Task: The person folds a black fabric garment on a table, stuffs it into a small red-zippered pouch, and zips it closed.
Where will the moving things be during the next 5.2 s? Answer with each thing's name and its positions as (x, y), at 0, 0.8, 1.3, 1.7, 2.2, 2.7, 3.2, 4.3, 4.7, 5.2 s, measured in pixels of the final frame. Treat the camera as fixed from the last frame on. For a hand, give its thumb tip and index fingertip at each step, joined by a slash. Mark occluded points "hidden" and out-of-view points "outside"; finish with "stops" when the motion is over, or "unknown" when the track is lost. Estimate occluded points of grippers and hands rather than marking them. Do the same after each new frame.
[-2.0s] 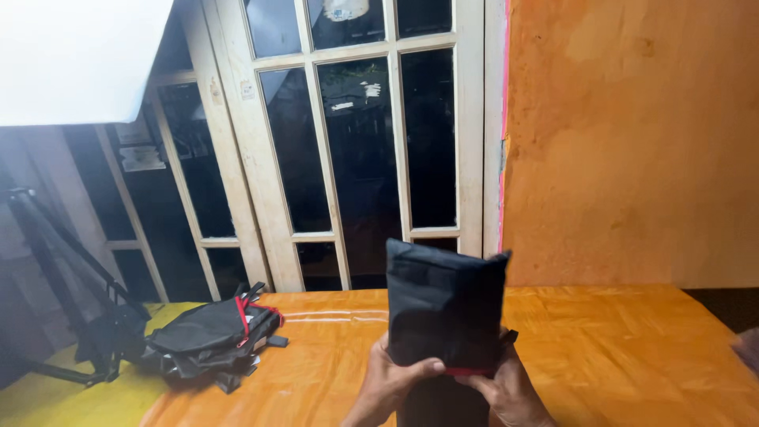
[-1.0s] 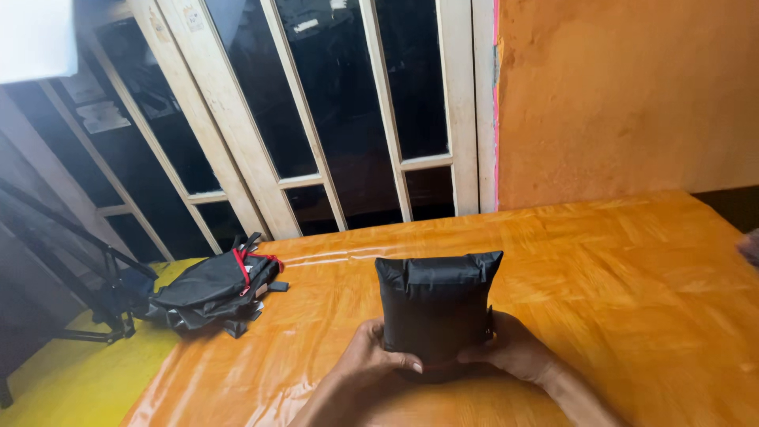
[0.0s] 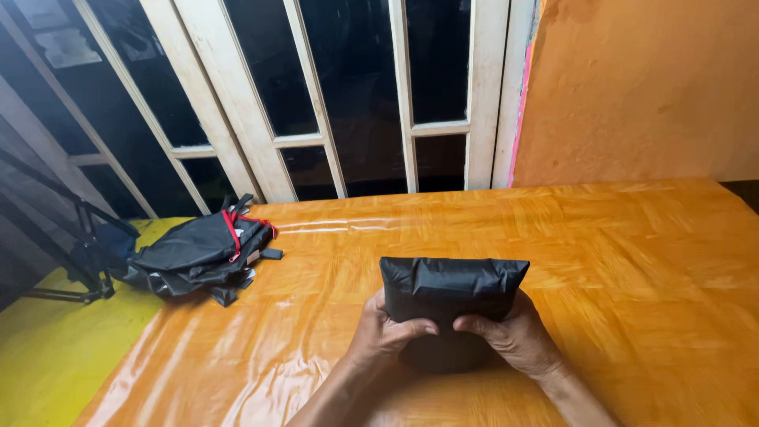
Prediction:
black pouch with red zipper: (451, 306) (454, 295) (449, 288) (449, 292) (448, 291) (448, 288) (439, 295) (440, 295) (446, 288) (450, 292)
left hand: (436, 327)/(422, 304) (421, 292)/(405, 273) (424, 332)/(416, 328) (412, 334)/(406, 335) (423, 338)/(402, 330) (425, 342)/(405, 334) (421, 343)/(406, 337) (418, 342)/(405, 341) (436, 333)/(417, 323) (432, 332)/(416, 329)
right hand: (455, 319)/(462, 285) (471, 303)/(488, 273) (461, 333)/(459, 330) (476, 344)/(471, 339) (449, 354)/(467, 338) (482, 348)/(479, 341) (426, 298)/(436, 262) (401, 290)/(437, 237) (454, 305)/(464, 266) (455, 310)/(486, 266)

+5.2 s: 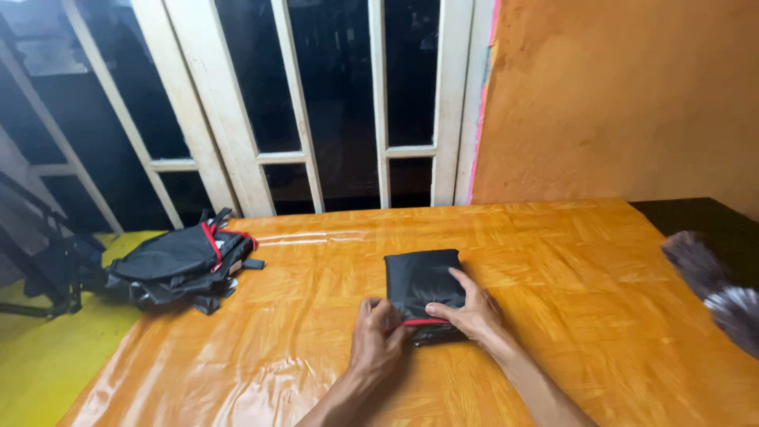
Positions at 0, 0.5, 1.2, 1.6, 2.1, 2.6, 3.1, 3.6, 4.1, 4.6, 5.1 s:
black pouch with red zipper: (425, 293) (420, 280) (428, 313) (432, 319) (480, 324) (467, 332) (473, 341) (481, 342) (481, 336) stops
left hand: (410, 328)/(397, 326) (441, 328)/(408, 302) (409, 306)/(410, 286) (418, 302)/(411, 288) (450, 306)/(427, 265) (462, 332)/(464, 299) (460, 344)/(460, 305) (462, 345)/(447, 286) (460, 338)/(453, 298) (460, 336)/(466, 318) (464, 337)/(463, 320)
right hand: (429, 307)/(453, 270) (439, 292)/(466, 228) (393, 295)/(382, 275) (434, 290)/(473, 260) (496, 312)/(469, 251) (468, 316)/(464, 268) (480, 290)/(488, 303) (504, 270)/(501, 262) (519, 297)/(495, 289) (496, 303)/(491, 294) (493, 325)/(485, 313)

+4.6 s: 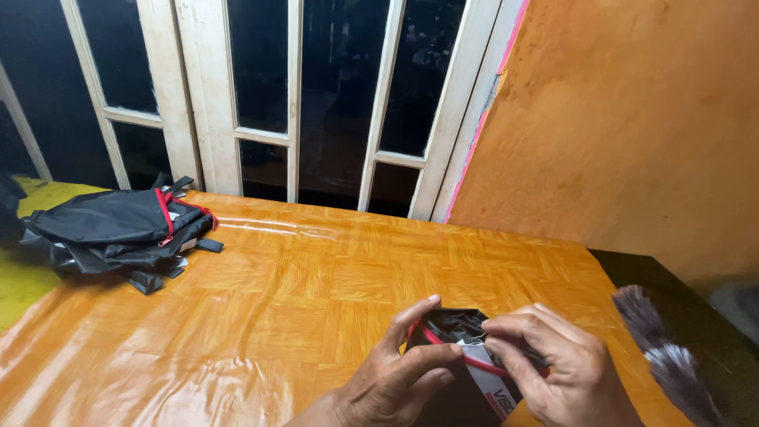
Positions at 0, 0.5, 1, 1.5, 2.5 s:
black pouch with red zipper: (467, 374) (462, 373) (465, 366) (455, 377) (430, 379)
left hand: (442, 371)/(455, 353) (449, 373)/(452, 356) (452, 379)/(454, 358) (446, 374)/(440, 362) (429, 370)/(439, 334)
right hand: (490, 343)/(486, 332) (478, 364)/(472, 349) (467, 373)/(468, 366) (448, 390)/(449, 325) (443, 370)/(422, 341)

